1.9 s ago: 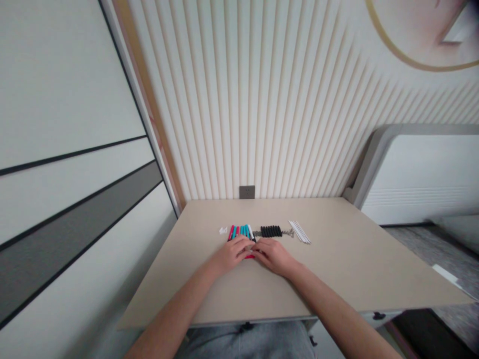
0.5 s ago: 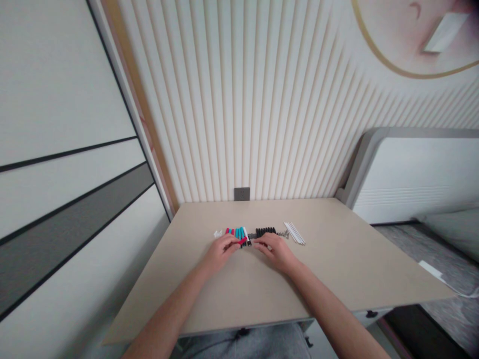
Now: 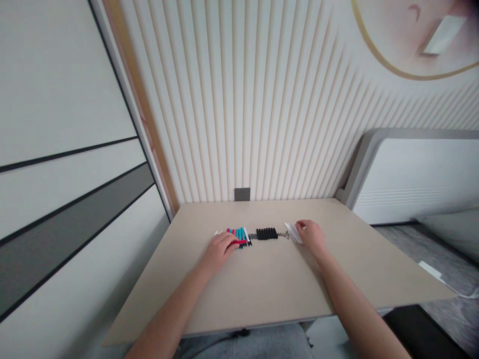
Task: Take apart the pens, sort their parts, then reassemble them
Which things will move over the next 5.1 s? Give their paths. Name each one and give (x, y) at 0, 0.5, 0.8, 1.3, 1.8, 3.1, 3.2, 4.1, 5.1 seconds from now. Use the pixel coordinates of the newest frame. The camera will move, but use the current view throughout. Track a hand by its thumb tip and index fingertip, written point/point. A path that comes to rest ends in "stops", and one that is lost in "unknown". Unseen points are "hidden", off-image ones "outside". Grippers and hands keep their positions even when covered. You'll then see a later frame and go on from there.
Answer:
red pen barrel: (240, 242) (242, 246) (242, 245) (244, 245) (245, 249) stops
white ink refill: hidden hidden (299, 230) (258, 242) (257, 248) hidden hidden (257, 249) (257, 251)
left hand: (238, 246)/(238, 245) (238, 248)/(241, 246) (238, 251)/(242, 246) (238, 249)/(241, 246) (240, 252)/(243, 249) (242, 255)/(246, 250) (241, 253)/(245, 248) (241, 255)/(240, 253) (243, 255)/(241, 255)
right hand: (297, 225)/(296, 226) (302, 233)/(301, 235) (302, 229)/(300, 231) (269, 244)/(262, 244) (266, 250)/(259, 248) (263, 259)/(251, 249) (264, 255)/(254, 243) (264, 251)/(262, 252) (262, 253)/(261, 254)

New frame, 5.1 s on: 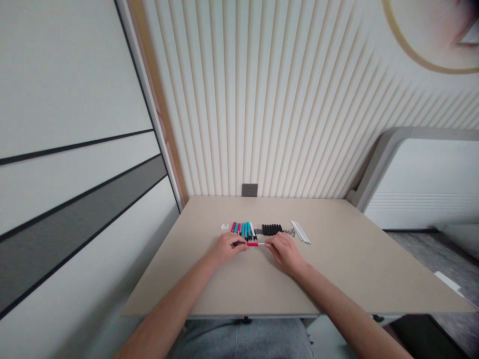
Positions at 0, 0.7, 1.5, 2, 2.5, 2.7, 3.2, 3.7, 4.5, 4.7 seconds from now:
left hand: (248, 247)/(247, 247) (247, 247)/(252, 244) (242, 245)/(245, 244) (241, 246)/(244, 244) (241, 244)/(244, 243) (241, 242)/(244, 240) (240, 241)/(244, 239) (241, 241)/(244, 239) (243, 245)/(246, 243) (244, 246)/(247, 243)
right hand: (267, 246)/(266, 248) (268, 243)/(268, 247) (265, 232)/(262, 229) (259, 233)/(257, 231) (267, 228)/(262, 227) (278, 236)/(271, 235) (276, 240)/(269, 240) (276, 240)/(269, 240) (272, 243)/(266, 242) (269, 244)/(264, 238)

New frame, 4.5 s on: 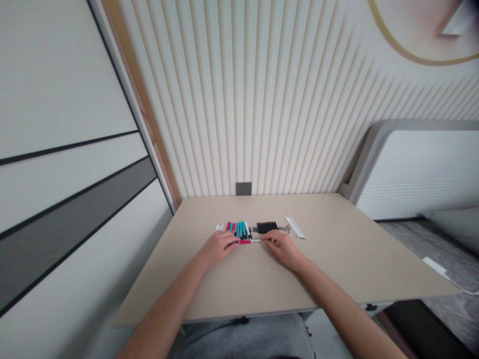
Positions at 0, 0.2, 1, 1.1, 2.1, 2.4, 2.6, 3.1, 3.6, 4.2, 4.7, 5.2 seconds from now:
white ink refill: (255, 241) (256, 242) (253, 237) (253, 238) (252, 238) (252, 238) (252, 239) (250, 237) (249, 238) (249, 233) (250, 235) (252, 237)
black pen grip section: hidden hidden hidden hidden hidden hidden hidden (261, 224) (268, 221) (265, 231) (265, 232) (265, 234)
right hand: (266, 241)/(260, 241) (264, 242)/(258, 237) (291, 226)/(288, 226) (291, 228)/(288, 228) (281, 235)/(277, 236) (281, 236)/(277, 233) (278, 234)/(276, 230) (262, 237)/(254, 228) (274, 221)/(266, 217) (271, 226)/(265, 226) (270, 230)/(263, 228) (270, 234)/(262, 232)

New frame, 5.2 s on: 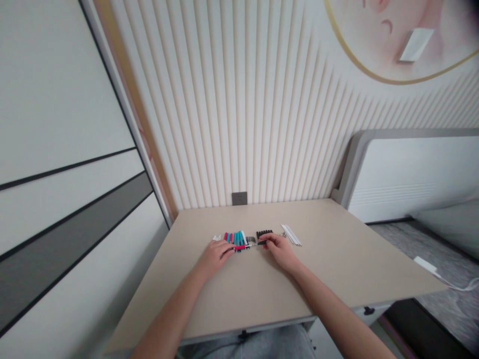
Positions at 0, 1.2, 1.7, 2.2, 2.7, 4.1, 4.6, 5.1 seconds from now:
black pen grip section: (262, 243) (254, 245) (254, 246) (255, 242) (256, 244) (255, 242) (255, 243) (253, 239)
right hand: (267, 243)/(260, 241) (257, 248)/(254, 248) (258, 248)/(256, 244) (260, 245)/(258, 242) (260, 245)/(258, 239) (261, 246)/(259, 240) (270, 237)/(267, 238) (277, 241)/(274, 239)

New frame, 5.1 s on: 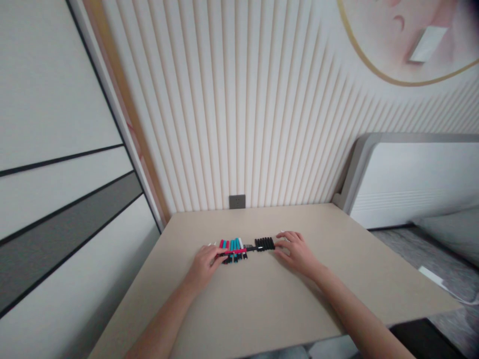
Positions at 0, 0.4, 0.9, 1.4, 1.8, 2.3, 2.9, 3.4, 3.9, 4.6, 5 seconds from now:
silver pen tip: hidden (270, 234) (264, 240) (261, 242) (260, 246) (260, 247) (261, 248) (261, 251) (261, 253) (262, 249) hidden
right hand: (277, 251)/(274, 248) (270, 234)/(269, 238) (268, 241)/(265, 242) (265, 245)/(262, 244) (263, 247)/(261, 245) (261, 250)/(258, 247) (261, 253)/(257, 244) (261, 255)/(260, 260) (260, 256)/(257, 252) (261, 254)/(257, 248) (262, 259)/(260, 263)

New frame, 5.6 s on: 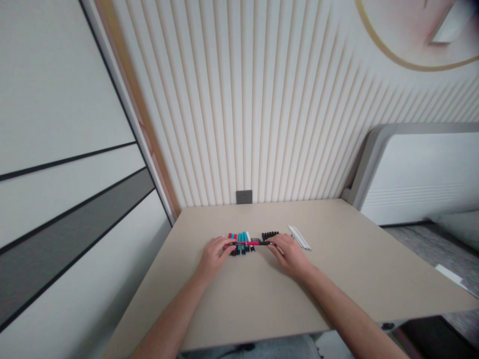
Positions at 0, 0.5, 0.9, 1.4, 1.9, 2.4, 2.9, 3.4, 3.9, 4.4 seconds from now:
red pen barrel: (249, 243) (251, 251) (249, 247) (249, 250) (250, 248) (242, 247) (246, 233) (249, 236) (245, 238) (249, 236)
black pen grip section: (263, 243) (265, 251) (264, 247) (261, 250) (263, 247) (247, 260) (259, 234) (262, 231) (260, 238) (262, 237)
left hand: (235, 247)/(236, 243) (236, 254)/(239, 251) (235, 249)/(237, 245) (235, 253)/(239, 251) (234, 251)/(238, 249) (237, 238)/(237, 227) (227, 239)/(230, 232) (232, 243)/(231, 245) (228, 240)/(228, 240) (232, 244)/(234, 236)
right hand: (271, 247)/(265, 245) (270, 250)/(273, 260) (267, 251)/(262, 247) (267, 252)/(266, 259) (268, 246)/(267, 252) (248, 265)/(244, 269) (257, 236)/(253, 236) (262, 237)/(258, 237) (260, 242)/(259, 240) (263, 240)/(262, 239)

